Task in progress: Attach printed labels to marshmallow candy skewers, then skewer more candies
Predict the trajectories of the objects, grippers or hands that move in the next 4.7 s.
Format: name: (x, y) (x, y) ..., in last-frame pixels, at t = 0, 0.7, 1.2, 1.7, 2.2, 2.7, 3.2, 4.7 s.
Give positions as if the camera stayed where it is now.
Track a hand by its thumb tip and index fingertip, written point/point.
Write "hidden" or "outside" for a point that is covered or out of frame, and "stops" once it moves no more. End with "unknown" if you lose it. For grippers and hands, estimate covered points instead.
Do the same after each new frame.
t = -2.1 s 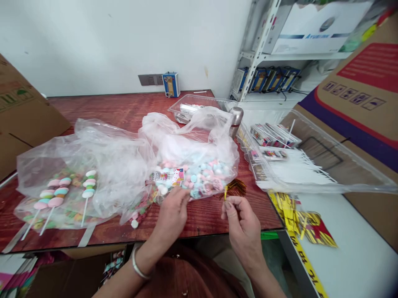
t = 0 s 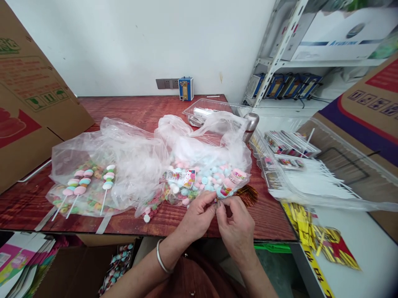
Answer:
marshmallow skewer in printed wrapper: (233, 183) (213, 231) (181, 203) hidden hidden hidden hidden hidden
clear printed candy wrapper: (180, 177) (180, 177) (180, 177) (180, 177) (181, 177) (181, 173) (182, 172) (196, 202)
gold twist tie: (217, 200) (224, 209) hidden hidden hidden hidden hidden hidden
left hand: (220, 205)/(227, 203) (210, 212)/(230, 217) (172, 223)/(181, 198) (109, 271)/(117, 262) (196, 211)/(203, 207) (202, 192)/(208, 200) (189, 174)/(195, 171) (201, 196)/(197, 185)
right hand: (221, 204)/(217, 210) (225, 211)/(226, 219) (177, 230)/(174, 233) (192, 175)/(192, 168) (192, 174)/(191, 177) (193, 174)/(193, 172) (201, 168)/(197, 169) (215, 205)/(209, 199)

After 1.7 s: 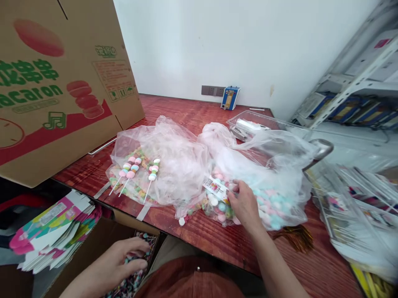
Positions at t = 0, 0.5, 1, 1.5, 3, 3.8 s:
clear printed candy wrapper: (216, 187) (220, 190) (221, 185) (231, 188) (258, 231) (63, 239)
left hand: (145, 261)/(150, 254) (244, 237)/(251, 236) (251, 216)/(252, 226) (239, 193)/(244, 190) (269, 229)/(256, 211) (40, 230)/(61, 231)
right hand: (232, 190)/(232, 183) (232, 190)/(230, 192) (234, 190)/(234, 188) (254, 190)/(247, 189) (280, 245)/(267, 231) (124, 192)/(124, 203)

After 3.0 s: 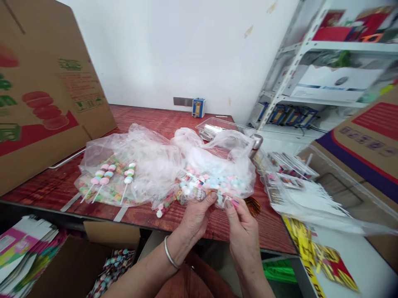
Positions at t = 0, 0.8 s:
clear printed candy wrapper: (213, 197) (36, 237)
left hand: (218, 193)/(213, 185) (16, 225)/(36, 229)
right hand: (227, 203)/(221, 198) (101, 192)/(102, 203)

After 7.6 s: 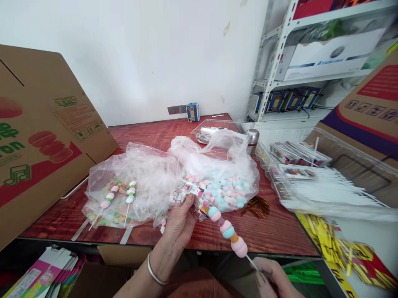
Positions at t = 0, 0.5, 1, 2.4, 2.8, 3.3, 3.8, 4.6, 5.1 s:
pink, blue and orange marshmallow skewer: hidden hidden (217, 220) (207, 196) (211, 195) (223, 196) (210, 195) (207, 192) (216, 193)
clear printed candy wrapper: (192, 194) (193, 196) (198, 196) (207, 196) (211, 195) (223, 196) (210, 195) (207, 192) (216, 193)
gold twist tie: hidden hidden hidden hidden hidden hidden hidden (233, 210) (223, 218)
left hand: (195, 193)/(193, 191) (200, 191)/(198, 192) (204, 190)/(205, 193) (219, 199)/(224, 211) (224, 205)/(229, 210) (230, 214)/(236, 217) (216, 215)/(218, 218) (213, 209)/(214, 209) (221, 208)/(222, 211)

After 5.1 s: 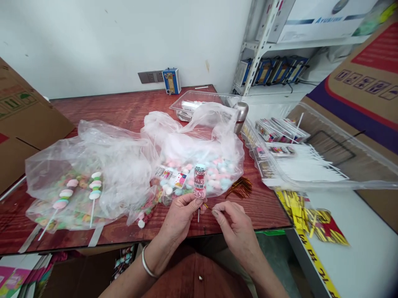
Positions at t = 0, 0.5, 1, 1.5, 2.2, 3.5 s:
pink, blue and orange marshmallow skewer: (200, 182) (224, 191) (226, 188) (223, 184) (213, 200) (186, 207)
clear printed candy wrapper: (200, 182) (224, 191) (226, 188) (223, 184) (213, 200) (186, 207)
gold twist tie: (207, 207) (209, 196) (212, 197) (213, 199) (219, 213) hidden
left hand: (204, 199)/(206, 200) (205, 197)/(211, 206) (209, 198)/(214, 199) (215, 200)/(217, 198) (199, 211)/(219, 213) (186, 220)/(191, 214)
right hand: (215, 210)/(213, 216) (212, 203)/(210, 212) (216, 200)/(213, 207) (220, 200)/(217, 205) (222, 217)/(219, 223) (190, 234)/(190, 235)

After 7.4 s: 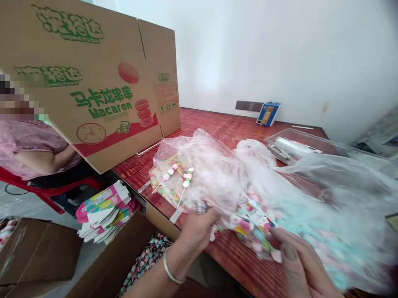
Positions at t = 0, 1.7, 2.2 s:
clear printed candy wrapper: (233, 215) (249, 221) (274, 229)
left hand: (223, 210)/(214, 215) (241, 206)/(237, 210) (259, 213)/(249, 219)

